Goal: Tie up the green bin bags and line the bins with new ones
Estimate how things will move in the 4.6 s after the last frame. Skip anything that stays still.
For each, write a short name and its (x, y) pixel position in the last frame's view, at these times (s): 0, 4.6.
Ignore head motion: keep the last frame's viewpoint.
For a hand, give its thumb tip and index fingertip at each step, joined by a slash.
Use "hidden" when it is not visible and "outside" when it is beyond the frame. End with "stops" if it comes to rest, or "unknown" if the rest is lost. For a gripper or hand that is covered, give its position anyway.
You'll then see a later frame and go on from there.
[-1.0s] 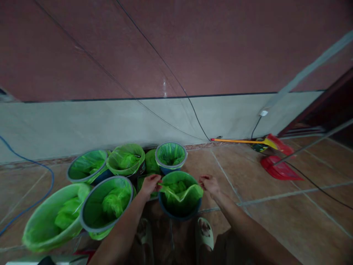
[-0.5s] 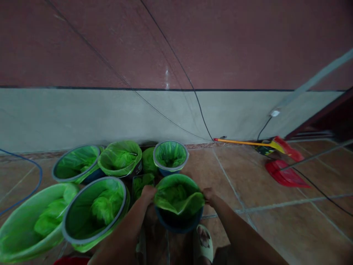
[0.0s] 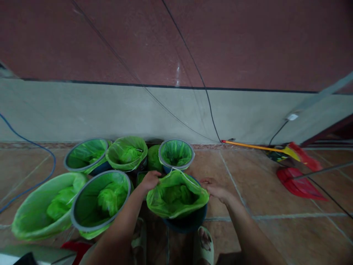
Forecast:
green drawstring bin bag: (178, 196) (183, 189)

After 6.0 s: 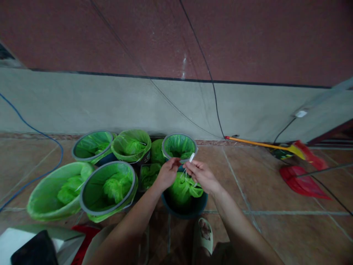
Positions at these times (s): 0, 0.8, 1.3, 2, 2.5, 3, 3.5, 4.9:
green drawstring bin bag: (183, 188) (185, 186) (180, 190) (185, 197) (185, 187) (183, 189) stops
left hand: (179, 166)/(184, 163) (194, 193)/(199, 197) (181, 173)/(183, 179) (184, 176)/(191, 176) (177, 171)/(181, 174) unknown
right hand: (185, 162)/(183, 169) (196, 155)/(193, 152) (186, 182)/(186, 189) (185, 179)/(183, 180) (195, 170)/(192, 174) (190, 170)/(193, 179) (188, 168)/(189, 177) (192, 175)/(187, 175)

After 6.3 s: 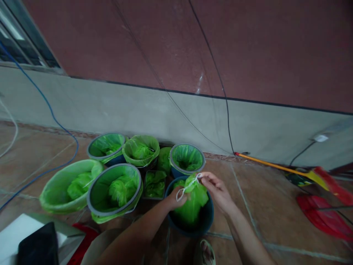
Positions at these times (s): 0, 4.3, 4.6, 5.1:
green drawstring bin bag: (191, 202) (165, 148) stops
green drawstring bin bag: hidden (140, 158) (154, 160) (201, 173)
left hand: (193, 196)/(190, 199) (129, 151)/(131, 150) (126, 153)/(124, 150) (170, 159)/(170, 159)
right hand: (199, 183)/(196, 178) (153, 162)/(149, 166) (183, 156)/(185, 153) (202, 177)/(202, 172)

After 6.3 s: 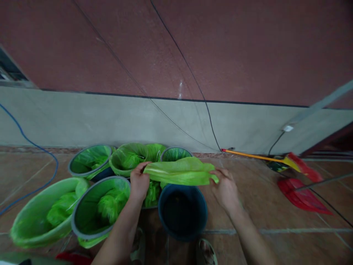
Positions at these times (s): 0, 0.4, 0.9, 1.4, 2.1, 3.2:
green drawstring bin bag: (181, 172) (189, 185) (189, 196) (184, 197) (182, 196) (181, 193)
left hand: (150, 172)/(152, 164) (173, 182)/(174, 169) (168, 176)/(170, 174) (160, 176)/(161, 180) (164, 183)/(167, 185) (175, 184)/(169, 189)
right hand: (211, 180)/(208, 175) (190, 182)/(185, 180) (212, 176)/(210, 175) (201, 180)/(203, 165) (202, 177)/(197, 176) (209, 170)/(205, 167)

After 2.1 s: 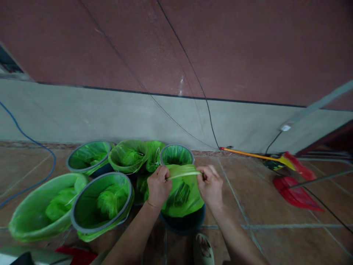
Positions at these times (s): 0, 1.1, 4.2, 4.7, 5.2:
green drawstring bin bag: (182, 191) (180, 189) (214, 155) (169, 206) outside
left hand: (164, 179)/(167, 181) (175, 180)/(169, 185) (41, 178)/(29, 154) (88, 197)/(100, 191) outside/(132, 249)
right hand: (201, 173)/(196, 172) (208, 167)/(205, 164) unknown

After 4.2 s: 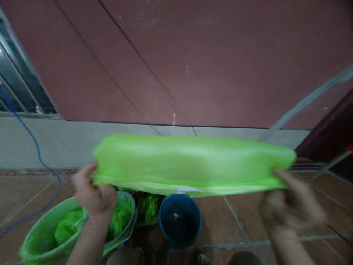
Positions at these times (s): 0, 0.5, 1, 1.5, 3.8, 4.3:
green drawstring bin bag: (193, 165) (169, 206) outside outside (173, 223) (176, 224)
left hand: (104, 180)/(100, 168) (112, 202)/(116, 201) (146, 246)/(145, 237) outside (178, 208)/(177, 209) (175, 207)/(176, 207)

